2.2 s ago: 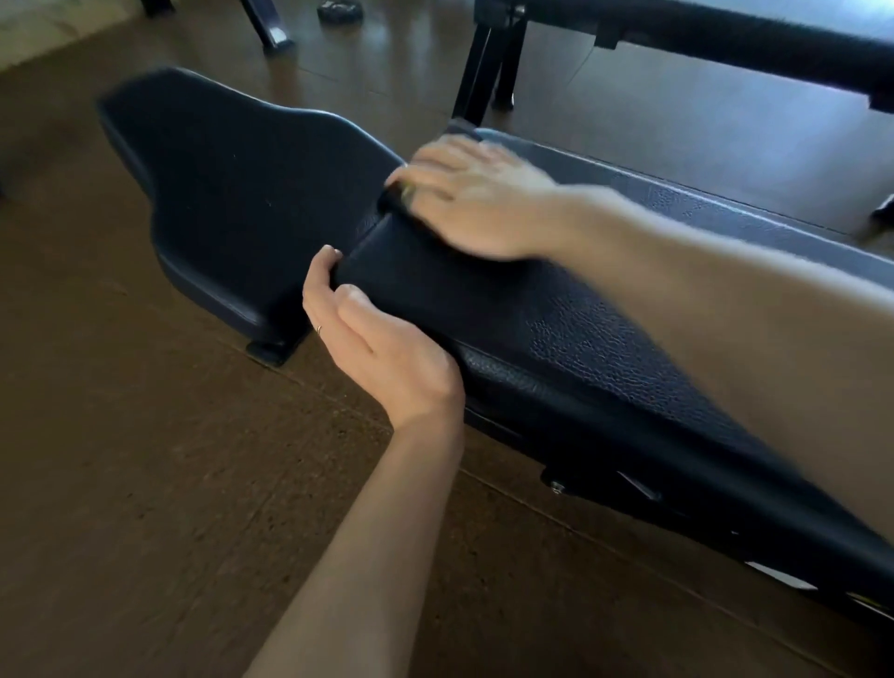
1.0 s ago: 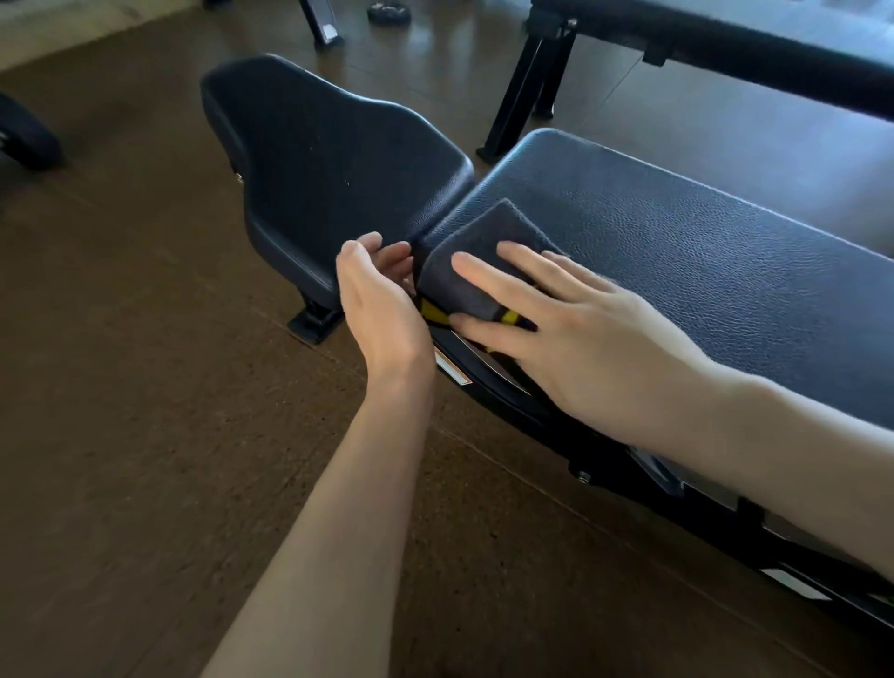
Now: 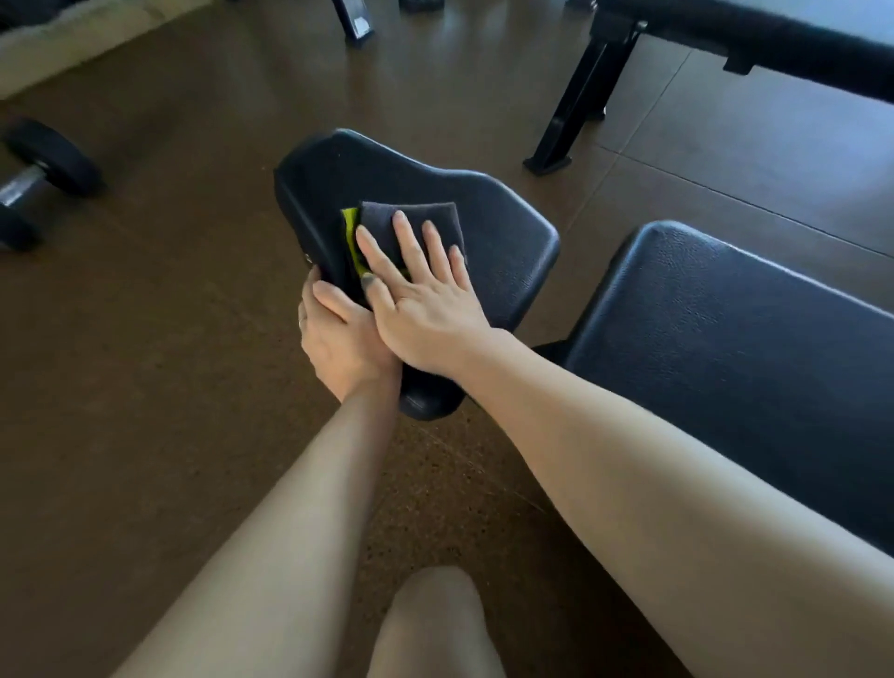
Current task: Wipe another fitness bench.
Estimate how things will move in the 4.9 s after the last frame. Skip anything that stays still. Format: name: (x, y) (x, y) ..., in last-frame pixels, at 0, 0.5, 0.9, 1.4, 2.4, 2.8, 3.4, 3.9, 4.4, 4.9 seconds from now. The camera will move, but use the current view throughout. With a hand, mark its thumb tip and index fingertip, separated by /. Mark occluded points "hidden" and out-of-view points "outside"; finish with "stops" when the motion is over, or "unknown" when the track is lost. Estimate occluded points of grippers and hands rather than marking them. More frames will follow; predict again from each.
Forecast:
gray cloth with yellow trim: (405, 245) (411, 238) (378, 192) (377, 208) (342, 156) (360, 201) (422, 223) (479, 223) (532, 213) (542, 230)
right hand: (369, 280)/(365, 231) (384, 280)/(371, 224) (360, 231)/(341, 181) (369, 264)/(337, 211) (328, 179)/(324, 131) (340, 243)/(339, 186) (382, 252)/(407, 199) (429, 236)/(475, 206) (491, 215)/(538, 208) (514, 221)/(563, 231)

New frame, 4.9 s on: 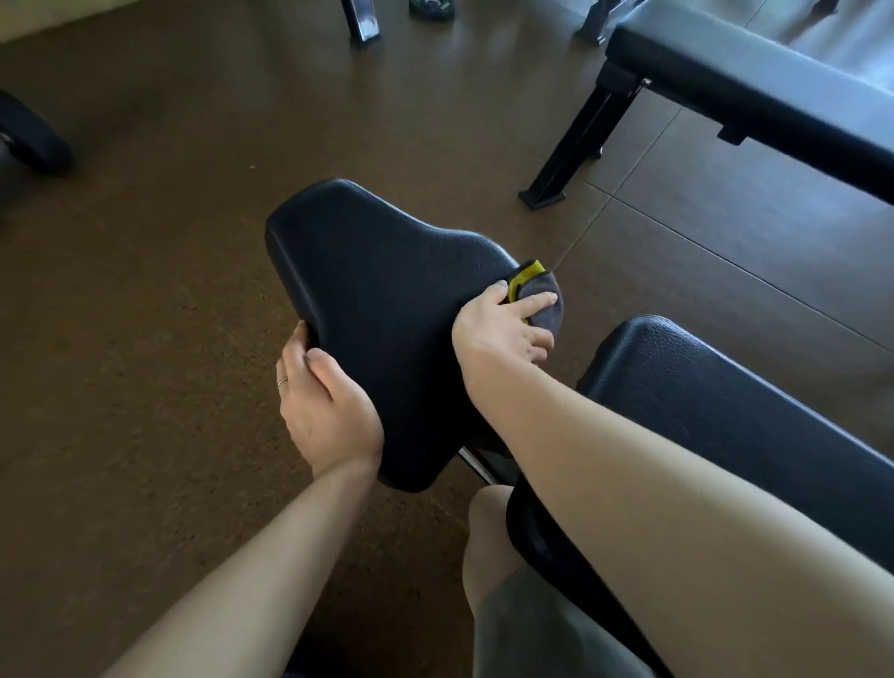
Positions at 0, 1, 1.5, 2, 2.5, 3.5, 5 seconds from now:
gray cloth with yellow trim: (535, 298) (386, 278) (373, 306) (342, 339) (414, 329) (487, 355) (379, 316)
left hand: (305, 353)/(302, 321) (306, 348)/(301, 322) (313, 344)/(321, 321) (251, 277)/(293, 267) (301, 281)/(338, 275) (311, 297)/(287, 264) (273, 299)/(317, 288)
right hand: (509, 287)/(556, 300) (357, 318)/(369, 254) (349, 354)/(354, 284) (315, 399)/(300, 331) (368, 348)/(407, 299) (438, 362)/(491, 346) (382, 340)/(370, 334)

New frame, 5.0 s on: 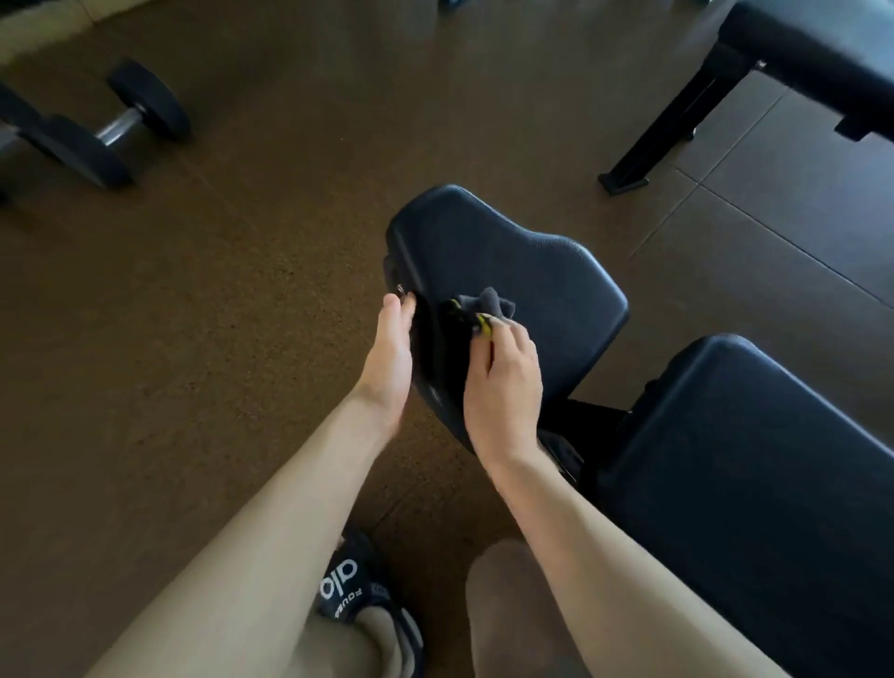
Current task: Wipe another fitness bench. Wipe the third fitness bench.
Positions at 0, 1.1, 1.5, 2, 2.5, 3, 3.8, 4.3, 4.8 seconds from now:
gray cloth with yellow trim: (481, 313) hidden hidden outside outside outside (816, 2) (823, 6) (809, 4)

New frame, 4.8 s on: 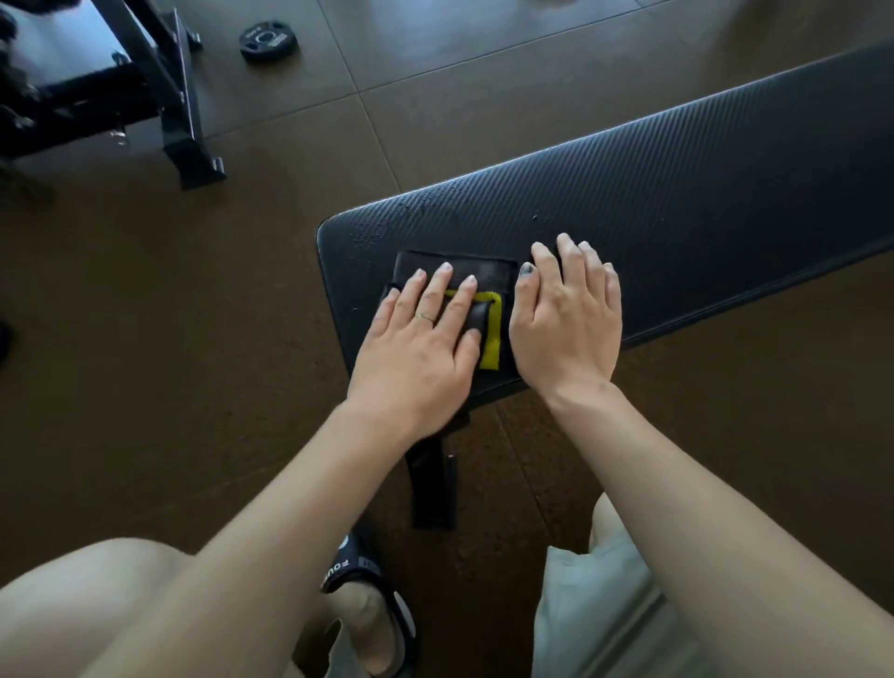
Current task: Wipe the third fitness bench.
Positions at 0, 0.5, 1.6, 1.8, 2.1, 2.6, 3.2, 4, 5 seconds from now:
gray cloth with yellow trim: (451, 309) (454, 304) (374, 220) (354, 235) (356, 271) (381, 347) (392, 351) (493, 329) (461, 213)
left hand: (472, 323)/(465, 267) (481, 323)/(468, 268) (370, 216)/(359, 193) (353, 241)/(339, 212) (355, 279)/(319, 249) (389, 363)/(351, 315) (412, 371)/(383, 323) (528, 345)/(519, 289) (482, 228)/(478, 190)
right hand: (537, 268)/(545, 243) (538, 266)/(544, 245) (526, 273)/(546, 242) (525, 275)/(543, 245) (520, 275)/(542, 246) (532, 271)/(544, 246) (534, 272)/(543, 243) (586, 249)/(585, 227) (586, 249)/(583, 229)

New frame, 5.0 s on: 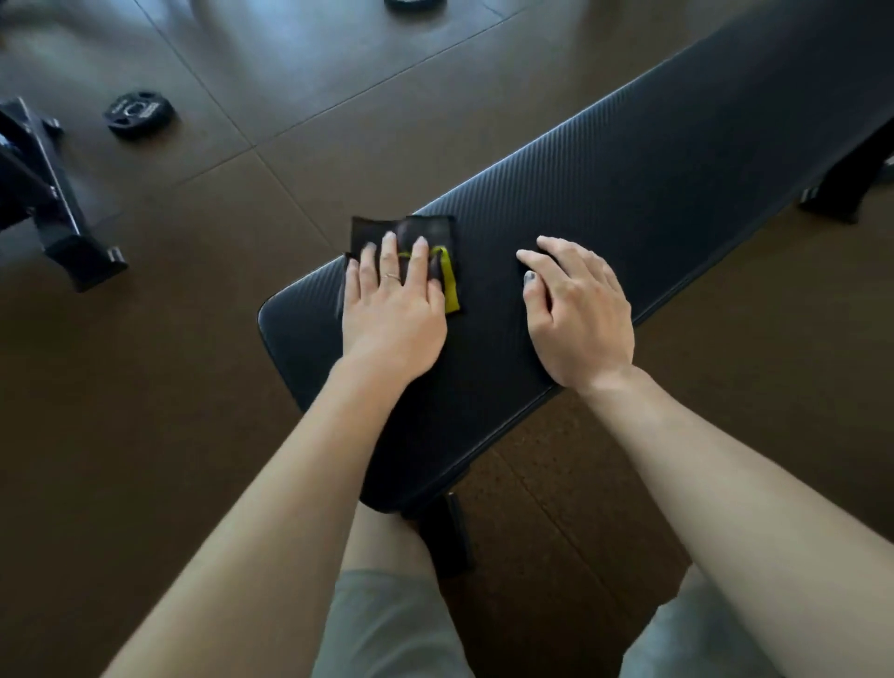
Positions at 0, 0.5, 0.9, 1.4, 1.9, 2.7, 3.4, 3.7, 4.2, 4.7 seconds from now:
gray cloth with yellow trim: (405, 263) (483, 236) (526, 282) (537, 320) (545, 332) (553, 294) (520, 208) (494, 249) (516, 277) (567, 277)
left hand: (432, 274)/(416, 235) (509, 247)/(503, 208) (553, 292)/(551, 245) (570, 342)/(556, 291) (570, 371)/(563, 311) (589, 311)/(581, 262) (539, 212)/(531, 179) (507, 255)/(505, 213) (546, 293)/(532, 247) (603, 300)/(591, 247)
right hand: (538, 271)/(527, 250) (550, 268)/(541, 246) (614, 260)/(609, 248) (624, 227)/(619, 239) (639, 227)/(624, 241) (636, 226)/(626, 237) (629, 235)/(625, 240) (625, 233)/(623, 240) (630, 235)/(624, 240) (642, 244)/(624, 241)

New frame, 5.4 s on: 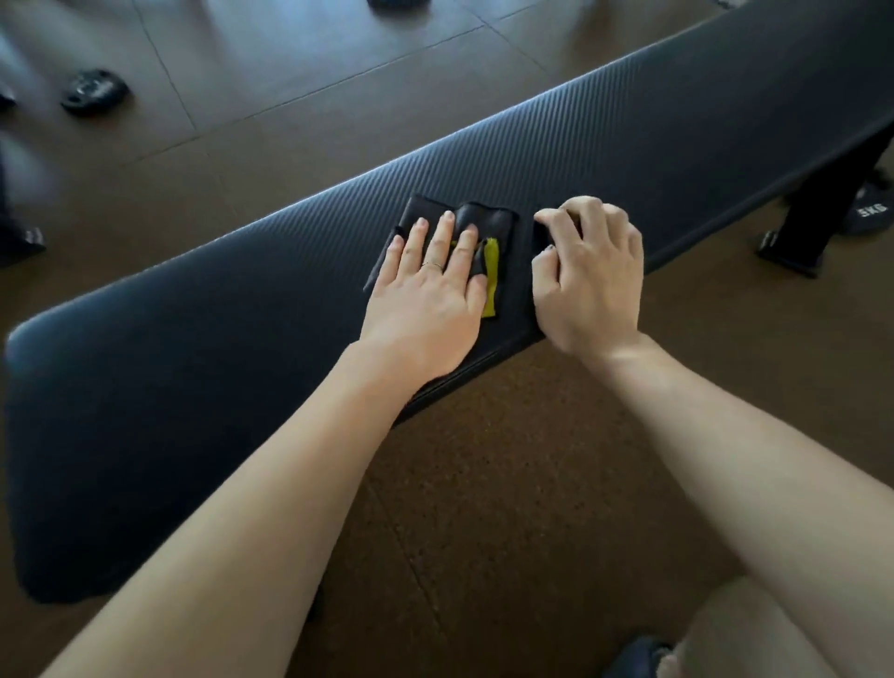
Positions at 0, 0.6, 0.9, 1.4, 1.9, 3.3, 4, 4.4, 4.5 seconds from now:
gray cloth with yellow trim: (446, 253) (464, 234) (460, 192) (491, 178) (473, 195) (587, 190) (607, 187) (611, 218) (618, 215)
left hand: (480, 268)/(469, 216) (499, 232)/(465, 194) (496, 190)/(468, 156) (518, 183)/(505, 147) (498, 200)/(496, 159) (627, 206)/(629, 165) (650, 208)/(638, 164) (652, 251)/(645, 193) (660, 251)/(652, 189)
right hand: (551, 248)/(545, 222) (542, 194)/(547, 194) (556, 177)/(555, 197) (582, 164)/(570, 189) (595, 163)/(583, 192) (682, 170)/(676, 195) (677, 159)/(677, 135) (691, 159)/(677, 150) (696, 156)/(680, 144)

